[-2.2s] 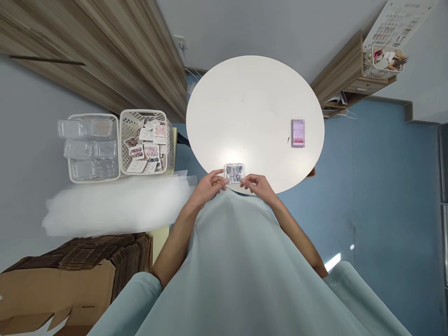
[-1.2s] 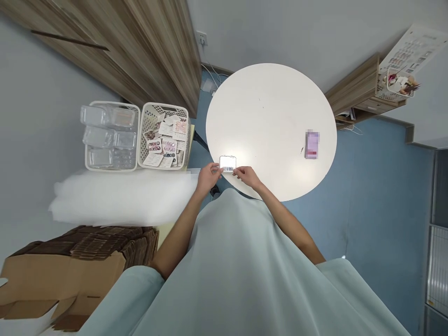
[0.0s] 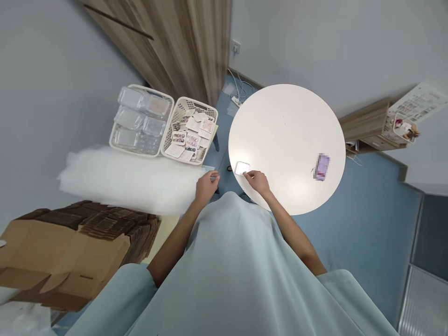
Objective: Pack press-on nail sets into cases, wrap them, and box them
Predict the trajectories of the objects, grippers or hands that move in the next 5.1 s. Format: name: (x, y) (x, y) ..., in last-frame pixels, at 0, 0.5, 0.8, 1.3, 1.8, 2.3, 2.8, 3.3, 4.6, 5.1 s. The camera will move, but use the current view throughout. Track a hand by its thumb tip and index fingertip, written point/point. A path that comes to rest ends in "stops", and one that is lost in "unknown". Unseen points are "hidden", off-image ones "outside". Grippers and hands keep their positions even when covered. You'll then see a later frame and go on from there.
white foam wrapping sheet: hidden hidden hidden hidden hidden hidden (115, 186) (115, 185) (279, 170) (284, 171)
left hand: (218, 177)/(219, 173) (172, 193)/(165, 187) (171, 194)/(166, 187) (170, 194)/(174, 191) (167, 198)/(171, 193) (105, 248)/(104, 238) (174, 196)/(172, 189) (168, 200)/(174, 198) (279, 165)/(275, 150) (276, 169)/(265, 157)
right hand: (245, 174)/(244, 177) (204, 175)/(204, 177) (183, 185)/(185, 185) (183, 192)/(184, 191) (177, 194)/(179, 191) (157, 200)/(159, 196) (169, 188)/(171, 183) (182, 184)/(185, 180) (311, 184)/(303, 182) (299, 178)/(296, 184)

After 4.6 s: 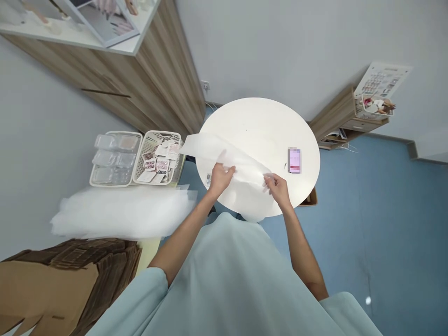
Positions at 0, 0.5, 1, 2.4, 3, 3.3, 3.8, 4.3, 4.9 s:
small clear case of press-on nails: (209, 179) (209, 179) (209, 179) (215, 180) (249, 186) (248, 188) stops
white foam wrapping sheet: (232, 171) (253, 173) (250, 167) (249, 166) (253, 164) (253, 165) (247, 162) (243, 157) (242, 159)
left hand: (233, 166)/(227, 154) (244, 173)/(232, 164) (236, 188)/(229, 181) (214, 186)/(218, 174) (247, 193)/(253, 182) (244, 195)/(250, 183) (243, 194)/(246, 182) (240, 188)/(239, 189) (237, 191)/(237, 191)
right hand: (265, 177)/(262, 178) (268, 175)/(269, 183) (264, 166)/(264, 171) (268, 189)/(271, 185) (269, 193)/(271, 190) (269, 195)/(268, 197) (250, 193)/(250, 196) (239, 198)/(241, 202) (250, 189)/(253, 194)

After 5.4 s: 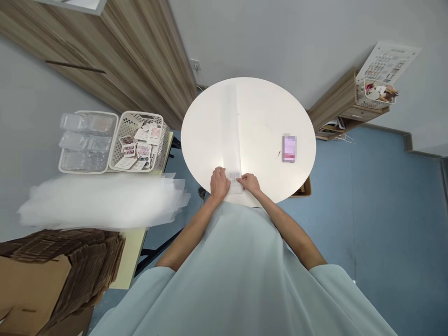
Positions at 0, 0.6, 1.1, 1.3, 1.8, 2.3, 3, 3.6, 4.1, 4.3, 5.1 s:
small clear case of press-on nails: (234, 177) (239, 187) (240, 186) hidden hidden hidden hidden hidden hidden hidden hidden
white foam wrapping sheet: (231, 147) (236, 149) (234, 148) (234, 149) (233, 146) (232, 147) (233, 148) (236, 156) (236, 155) (236, 155) (236, 164)
left hand: (226, 179)/(227, 170) (239, 197)/(240, 180) (235, 193)/(241, 181) (235, 190)/(240, 179) (236, 181)/(225, 167) (229, 172)/(224, 169) (231, 173)/(234, 164) (235, 185)/(233, 178) (233, 173)/(229, 176) (232, 172)/(228, 163) (237, 193)/(236, 178)
right hand: (238, 179)/(240, 182) (241, 182)/(245, 186) (250, 188)/(241, 180) (246, 187)/(240, 181) (241, 176)/(242, 177) (241, 172)/(243, 170) (238, 179)/(235, 168) (240, 184)/(241, 177) (242, 170)/(244, 172) (243, 169)/(244, 163) (239, 191)/(237, 180)

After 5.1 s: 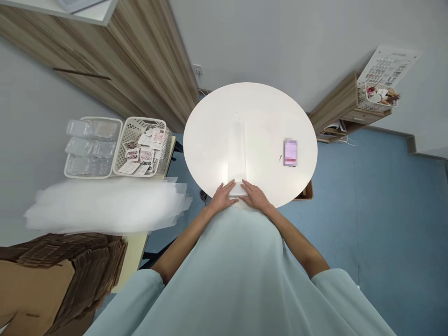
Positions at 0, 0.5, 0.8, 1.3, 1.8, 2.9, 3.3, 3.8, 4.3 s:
white foam wrapping sheet: (237, 168) (235, 162) (236, 161) (237, 163) (238, 170) (238, 164) (239, 177) (239, 168) (240, 167)
left hand: (238, 197)/(238, 182) (233, 178)/(229, 182) (233, 175)/(229, 174) (234, 179)/(237, 170) (239, 191)/(235, 180) (235, 174)/(238, 169) (239, 196)/(238, 184) (237, 175)/(232, 180) (235, 172)/(233, 162)
right hand: (240, 195)/(239, 184) (244, 177)/(244, 177) (244, 174)/(245, 170) (241, 183)/(239, 172) (243, 190)/(241, 181) (243, 178)/(239, 171) (243, 195)/(241, 186) (245, 174)/(245, 173) (246, 171)/(245, 163)

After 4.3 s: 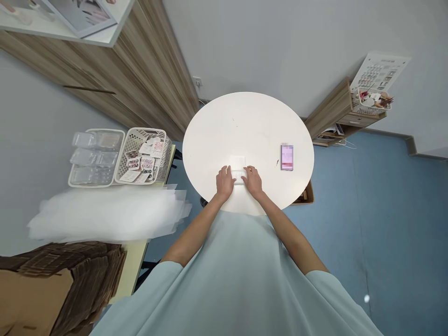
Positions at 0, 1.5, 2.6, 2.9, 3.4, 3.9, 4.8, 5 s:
white foam wrapping sheet: (238, 173) (237, 176) (204, 180) stops
brown cardboard mailer box blank: (31, 303) (31, 303) (31, 303) (31, 303) (31, 303) (31, 303) (36, 295) (31, 298)
left hand: (233, 178)/(231, 168) (234, 178)/(231, 179) (199, 188)/(197, 180) (193, 202)/(193, 194) (131, 238)/(133, 228) (57, 314)/(61, 304) (58, 305)/(76, 291) (51, 312)/(73, 295)
right hand: (244, 176)/(243, 169) (243, 175)/(242, 167) (209, 191)/(209, 183) (209, 197)/(208, 189) (168, 217)/(169, 209) (76, 290)/(75, 282) (86, 293)/(91, 289) (87, 292)/(94, 290)

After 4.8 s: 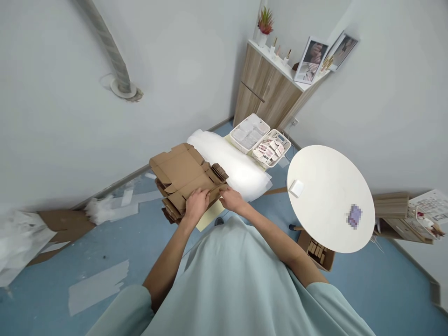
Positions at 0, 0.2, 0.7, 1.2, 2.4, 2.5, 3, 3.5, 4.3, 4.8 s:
brown cardboard mailer box blank: (186, 177) (185, 177) (181, 166) (263, 148) (325, 201) stops
left hand: (208, 194)/(210, 193) (208, 194)/(212, 194) (193, 183)/(204, 169) (260, 176)/(284, 168) (315, 215)/(320, 214) (314, 215)/(318, 209) (306, 206)/(306, 208) (308, 204)/(310, 198) (309, 197)/(307, 197) (314, 202)/(313, 200)
right hand: (220, 199)/(219, 199) (221, 199)/(219, 201) (229, 168)/(225, 168) (306, 158)/(305, 156) (338, 223)/(336, 223) (341, 222)/(339, 221) (330, 204)/(330, 201) (319, 219)/(332, 205) stops

